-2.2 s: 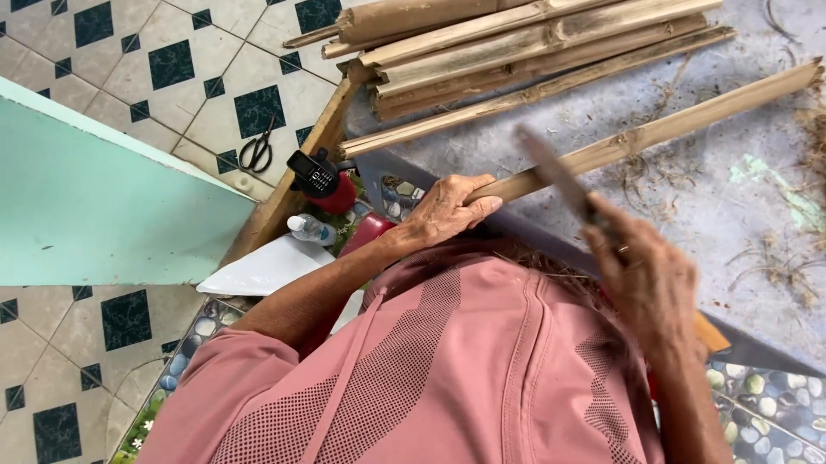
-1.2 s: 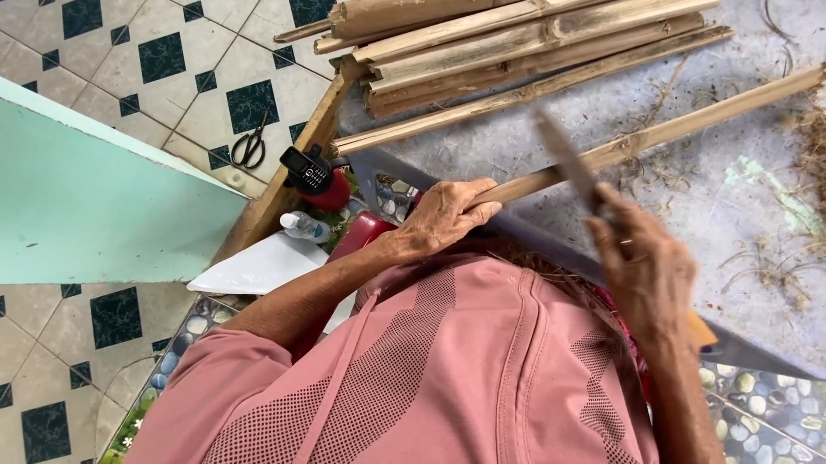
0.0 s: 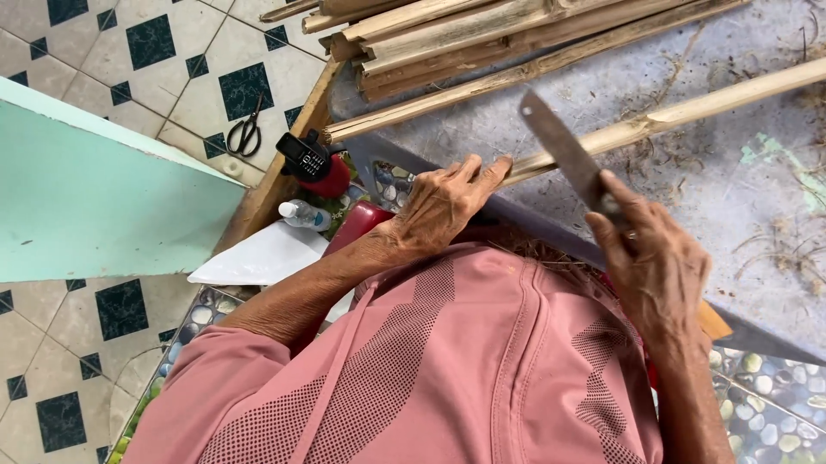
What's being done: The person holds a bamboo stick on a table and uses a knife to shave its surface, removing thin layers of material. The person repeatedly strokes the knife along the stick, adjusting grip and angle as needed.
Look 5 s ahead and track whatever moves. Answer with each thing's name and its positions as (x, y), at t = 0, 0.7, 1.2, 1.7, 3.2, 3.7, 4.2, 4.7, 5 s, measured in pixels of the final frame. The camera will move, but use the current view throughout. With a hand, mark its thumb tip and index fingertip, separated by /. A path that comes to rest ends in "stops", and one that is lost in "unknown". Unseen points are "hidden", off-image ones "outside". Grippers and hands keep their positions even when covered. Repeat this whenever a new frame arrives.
split bamboo stick: (641, 126) (645, 127) (646, 128) (654, 128) (758, 98) (581, 144) (571, 167) stops
wooden-handled knife: (609, 206) (642, 197) (683, 181) (703, 172) outside (712, 202) (658, 208) (672, 203) (679, 202)
left hand: (475, 171)/(504, 156) (493, 187)/(502, 147) (489, 182)/(507, 150) (502, 195)/(511, 155) (540, 146)/(588, 109) (449, 213)/(471, 201) (446, 217)/(485, 193) (462, 211)/(490, 197) (455, 214)/(495, 185)
right hand: (600, 220)/(616, 177) (633, 204)/(660, 169) (663, 196)/(680, 167) (645, 190)/(715, 130) outside (692, 213)/(718, 157) (635, 218)/(650, 166) (656, 202)/(674, 159) (664, 203)/(679, 166)

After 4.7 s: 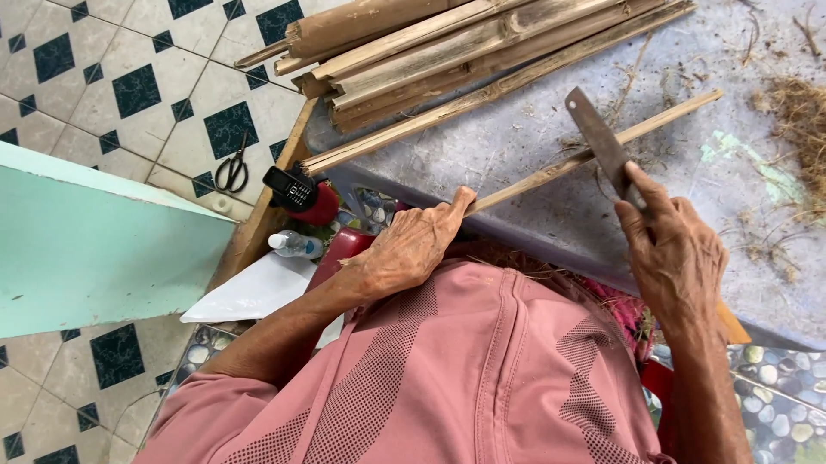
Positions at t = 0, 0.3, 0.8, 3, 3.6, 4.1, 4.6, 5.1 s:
split bamboo stick: (542, 177) (543, 177) (541, 176) (539, 176) (537, 179) (543, 162) (576, 157) (612, 181)
wooden-handled knife: (639, 206) (647, 205) (617, 215) (689, 175) (748, 159) (642, 197) (640, 196) (657, 190)
left hand: (440, 231)/(465, 215) (434, 234)/(469, 203) (426, 236)/(467, 203) (454, 220)/(471, 198) (461, 219)/(468, 207) (430, 197)/(458, 216) (462, 215)/(476, 189) (469, 241)/(471, 238)
right hand: (624, 206)/(635, 164) (632, 207)/(642, 170) (602, 216)/(607, 176) (669, 171)/(679, 135) (724, 145)/(736, 110) (624, 210)/(635, 170) (639, 204)/(656, 162) (660, 222)/(653, 153)

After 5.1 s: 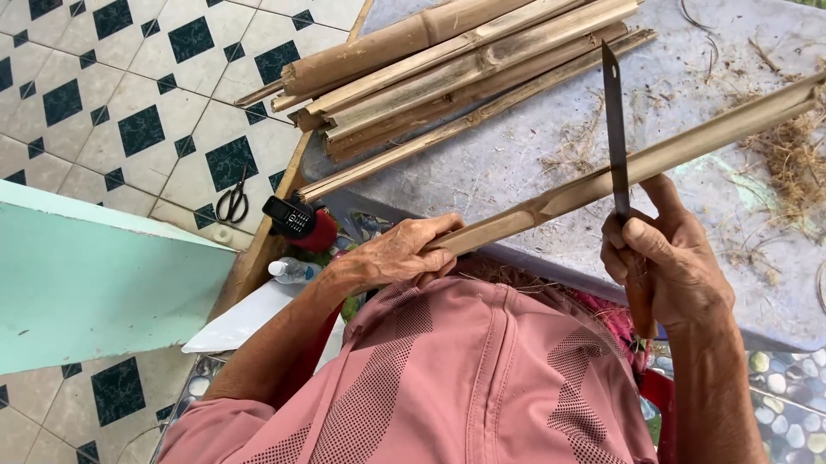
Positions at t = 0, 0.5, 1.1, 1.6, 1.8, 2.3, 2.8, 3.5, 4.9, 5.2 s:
split bamboo stick: (581, 193) (562, 160) (538, 176) (533, 178) (533, 182) (542, 181) (549, 185) (541, 192) (525, 191) (508, 185)
wooden-handled knife: (622, 200) (596, 237) (552, 291) (538, 297) (540, 291) (557, 277) (551, 279) (598, 267) (688, 239) (556, 274)
left hand: (455, 255)/(457, 253) (471, 214)/(483, 205) (474, 217)/(487, 201) (484, 220)/(476, 210) (483, 224)/(484, 197) (462, 216)/(489, 187) (468, 217)/(488, 190) (453, 220)/(480, 196) (461, 214)/(476, 194) (475, 226)/(457, 210)
right hand: (625, 228)/(617, 167) (584, 253)/(587, 223) (545, 271)/(527, 253) (523, 283)/(515, 276) (529, 273)/(527, 274) (546, 270)/(538, 265) (551, 259)/(542, 261) (606, 241)/(587, 239) (684, 219)/(663, 218) (586, 243)/(572, 237)

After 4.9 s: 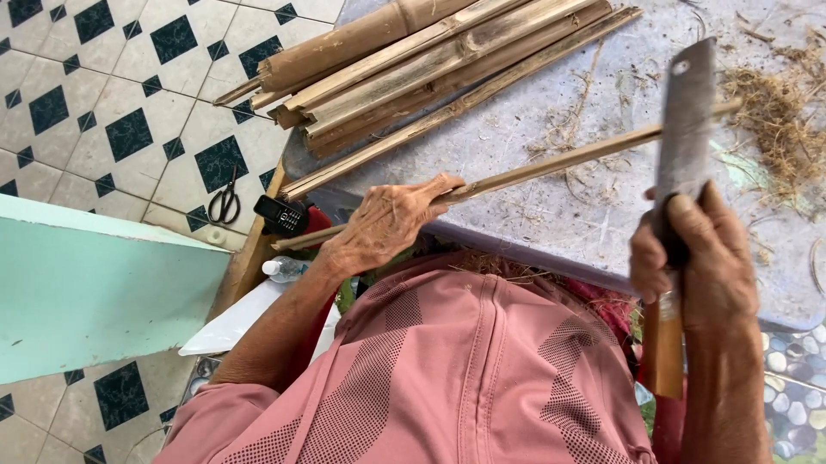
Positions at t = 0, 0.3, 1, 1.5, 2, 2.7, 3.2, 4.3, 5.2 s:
split bamboo stick: (510, 177) (491, 171) (488, 188) (483, 177) (486, 183) (480, 192) (482, 191) (485, 182) (486, 179)
wooden-handled knife: (675, 219) (543, 261) (568, 248) (676, 227) (543, 256) (614, 226) (632, 218) (635, 225) (597, 228)
left hand: (446, 204)/(460, 182) (459, 215)/(441, 199) (458, 228)/(431, 207) (444, 217)/(423, 196) (460, 226)/(436, 208) (449, 231)/(439, 211) (453, 237)/(442, 190) (439, 211)/(454, 167) (443, 209)/(451, 158)
right hand: (671, 199)/(650, 199) (571, 228)/(559, 222) (558, 229)/(561, 241) (688, 197)/(673, 197) (554, 226)/(539, 224) (597, 203)/(578, 211) (631, 189)/(629, 182) (626, 198)/(625, 144) (584, 207)/(575, 159)

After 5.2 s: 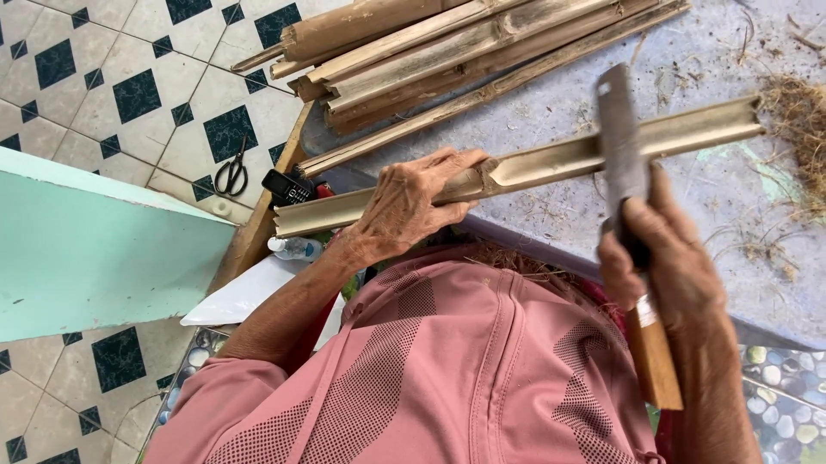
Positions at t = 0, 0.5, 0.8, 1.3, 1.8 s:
split bamboo stick: (516, 171) (524, 171) (519, 171) (519, 173) (492, 147)
wooden-handled knife: (632, 232) (590, 246) (651, 232) (664, 237) (780, 235)
left hand: (468, 200)/(482, 147) (470, 205)/(481, 147) (458, 202)/(483, 150) (458, 203)/(482, 152) (441, 179)/(453, 131)
right hand: (622, 209)/(616, 158) (602, 220)/(604, 162) (648, 204)/(642, 160) (660, 210)/(645, 163) (787, 204)/(758, 248)

